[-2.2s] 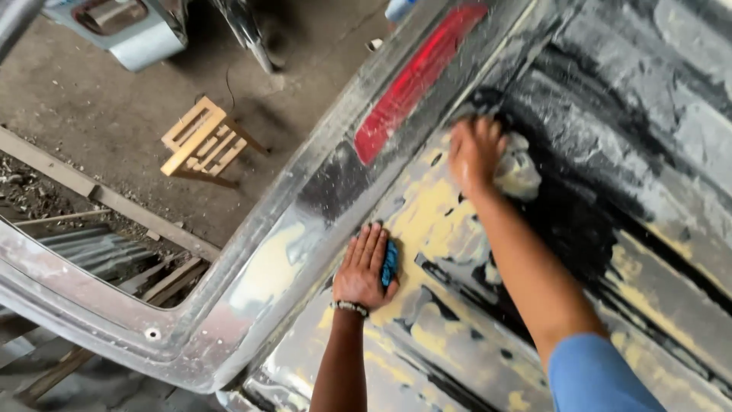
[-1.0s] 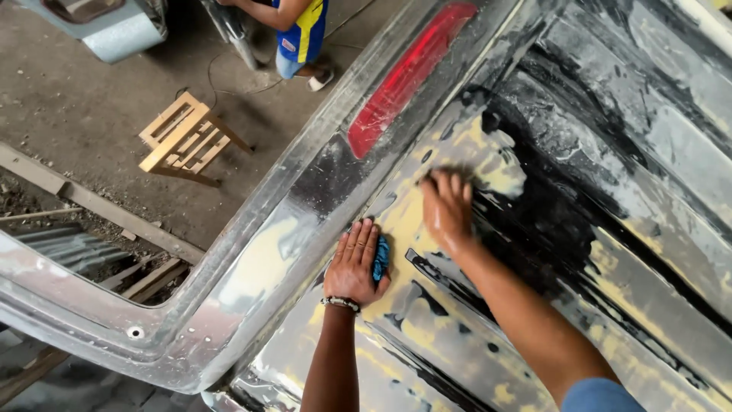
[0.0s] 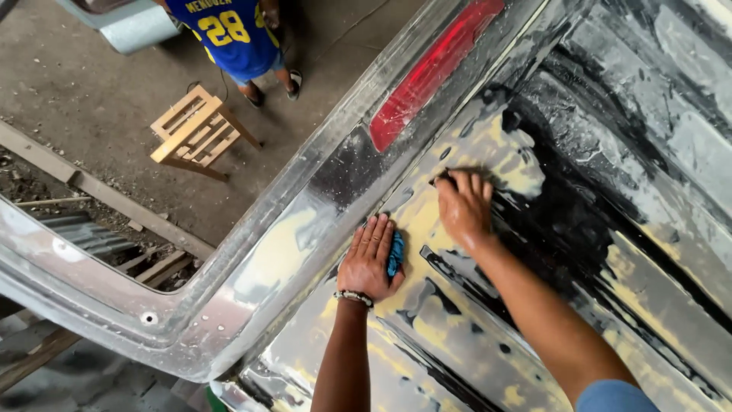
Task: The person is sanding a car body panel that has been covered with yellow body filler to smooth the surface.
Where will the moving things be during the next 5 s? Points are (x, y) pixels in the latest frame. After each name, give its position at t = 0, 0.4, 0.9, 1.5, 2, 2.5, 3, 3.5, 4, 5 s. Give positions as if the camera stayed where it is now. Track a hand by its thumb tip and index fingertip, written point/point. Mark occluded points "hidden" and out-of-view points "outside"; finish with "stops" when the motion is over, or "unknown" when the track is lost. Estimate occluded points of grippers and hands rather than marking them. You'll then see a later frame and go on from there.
black sanding block: (450, 177) (476, 144) (455, 164) (466, 153) (465, 153) (465, 151) (459, 168) (462, 164) (477, 126) (447, 165)
right hand: (454, 178)/(454, 168) (464, 158)/(462, 150) (454, 171)/(451, 160) (461, 161)/(468, 139) (458, 163)/(467, 142) (461, 159)/(470, 145) (450, 174)/(462, 159) (455, 171)/(464, 161) (460, 150)/(461, 151) (447, 174)/(447, 171)

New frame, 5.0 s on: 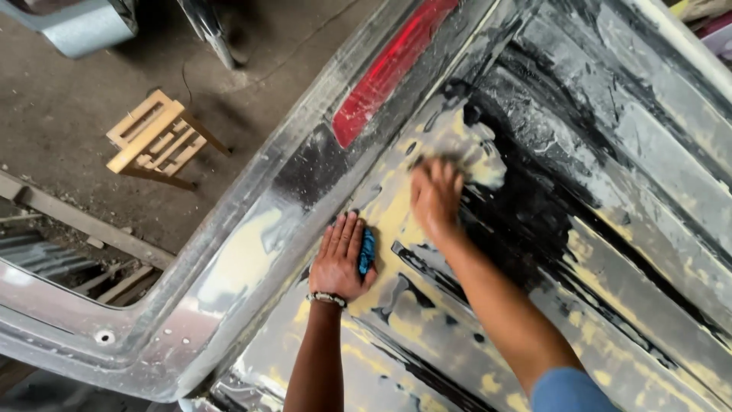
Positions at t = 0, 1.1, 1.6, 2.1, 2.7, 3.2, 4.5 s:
black sanding block: (423, 166) (449, 148) (438, 174) (475, 154) (473, 160) (480, 151) (470, 186)
blue sponge: (366, 251) (360, 259) (365, 259) (360, 256) (414, 226) stops
left hand: (370, 265)/(359, 220) (364, 273)/(351, 229) (365, 271)/(353, 226) (363, 266)/(353, 222) (417, 244)/(413, 198) (416, 239)/(411, 193) (413, 243)/(407, 198)
right hand: (424, 174)/(424, 171) (434, 170)/(436, 169) (440, 174)/(440, 166) (467, 170)/(468, 167) (465, 178)/(467, 173) (461, 169)/(463, 166) (468, 188)/(472, 178)

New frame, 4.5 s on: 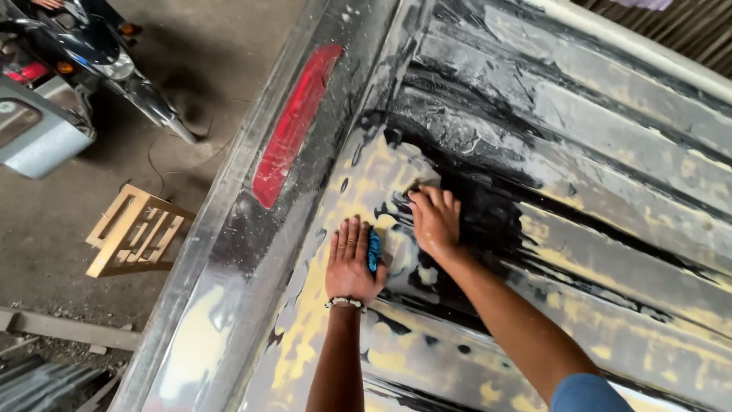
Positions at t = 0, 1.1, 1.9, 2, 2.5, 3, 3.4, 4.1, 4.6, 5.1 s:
black sanding block: (417, 192) (403, 210) (420, 297) (410, 282) (390, 261) (404, 268) (399, 273) (391, 261) (405, 260) (425, 282)
blue sponge: (374, 250) (365, 244) (363, 247) (366, 263) (368, 307) (370, 303) (368, 312) (371, 311) (370, 307) (368, 315)
left hand: (378, 261)/(360, 220) (366, 253)/(357, 217) (366, 257)/(361, 225) (371, 277)/(364, 242) (377, 317)/(356, 284) stops
right hand: (416, 194)/(417, 184) (396, 235)/(393, 228) (416, 303)/(409, 293) (405, 291)/(401, 283) (393, 282)/(393, 278) (405, 290)/(404, 287) (405, 292)/(404, 288) (395, 280)/(391, 277) (405, 282)/(399, 276) (417, 288)/(412, 283)

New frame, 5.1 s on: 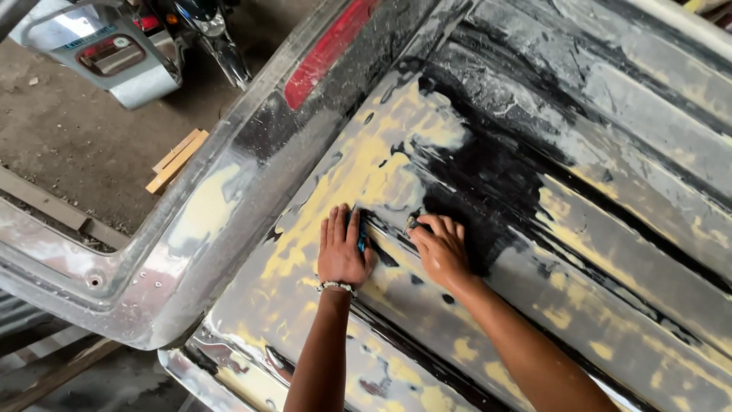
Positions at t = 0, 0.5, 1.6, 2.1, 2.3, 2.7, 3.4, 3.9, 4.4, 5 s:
black sanding block: (420, 224) (421, 195) (429, 211) (424, 195) (417, 192) (414, 160) (402, 203) (394, 200) (388, 226) (388, 228)
right hand: (412, 228)/(408, 222) (409, 212)/(408, 210) (419, 211)/(417, 205) (414, 214)/(412, 209) (405, 200)/(402, 198) (407, 180)/(401, 175) (391, 217)/(389, 212) (391, 219)/(391, 216) (385, 243)/(383, 236) (384, 244)/(382, 235)

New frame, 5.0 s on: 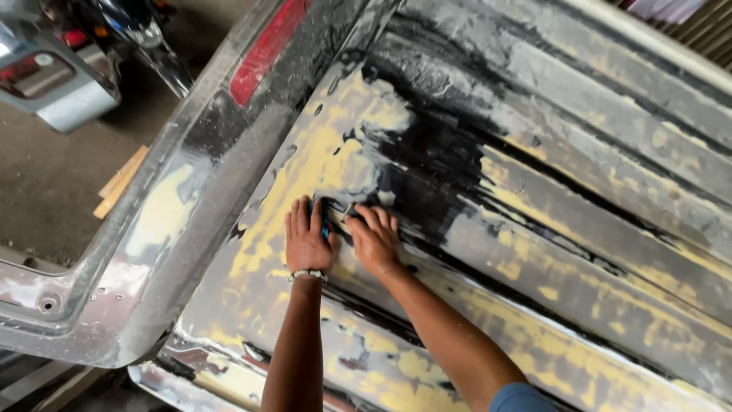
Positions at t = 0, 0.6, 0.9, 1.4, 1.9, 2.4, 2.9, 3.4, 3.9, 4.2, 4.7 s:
black sanding block: (355, 213) (377, 247) (402, 270) (401, 256) (401, 237) (365, 245) (325, 254) (340, 265) (328, 258) (335, 261) (339, 265)
blue sponge: (325, 229) (331, 278) (335, 278) (337, 271) (340, 271) (333, 270) (305, 287) (310, 293) stops
left hand: (333, 235)/(318, 202) (339, 281)/(320, 250) (343, 282)/(324, 251) (343, 280)/(322, 248) (346, 279)/(324, 247) (339, 279)/(323, 251) (318, 293)/(292, 272) stops
right hand: (351, 228)/(349, 220) (376, 257)/(373, 252) (396, 279)/(392, 270) (394, 269)/(390, 258) (392, 249)/(389, 244) (361, 260)/(356, 255) (326, 268)/(322, 264) (328, 271)/(324, 267) (320, 266)/(314, 262) (327, 271)/(321, 267) (326, 271)/(322, 268)

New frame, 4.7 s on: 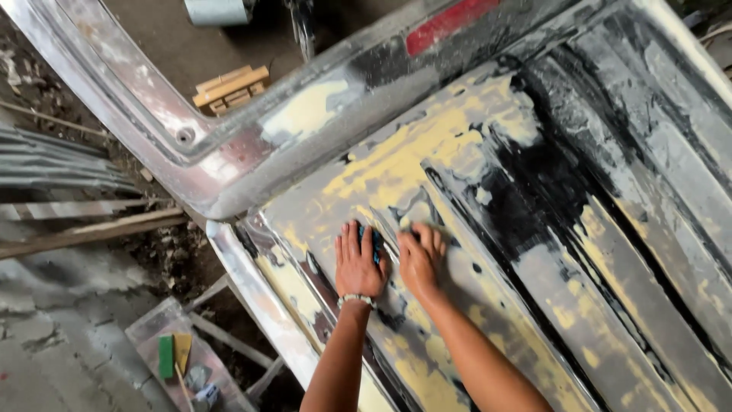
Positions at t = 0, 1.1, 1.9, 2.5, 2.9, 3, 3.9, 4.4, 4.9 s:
black sanding block: (411, 233) (410, 237) (460, 325) (436, 318) (441, 323) (433, 307) (381, 217) (406, 266) (423, 309)
blue sponge: (374, 245) (370, 245) (373, 268) (373, 288) (376, 286) (378, 284) (374, 284) (374, 282) (407, 270)
left hand: (381, 251)/(366, 224) (377, 257)/(363, 227) (378, 278)/(372, 243) (378, 304)/(377, 266) (378, 303)/(378, 265) (378, 305)/(378, 265) (379, 304)/(365, 260) (377, 304)/(379, 264) (409, 281)/(408, 262)
right hand: (397, 235)/(395, 230) (408, 253)/(407, 249) (445, 328)/(443, 318) (424, 320)/(420, 312) (428, 324)/(423, 314) (422, 313)/(415, 304) (372, 235)/(369, 228) (397, 274)/(394, 265) (428, 295)/(424, 293)

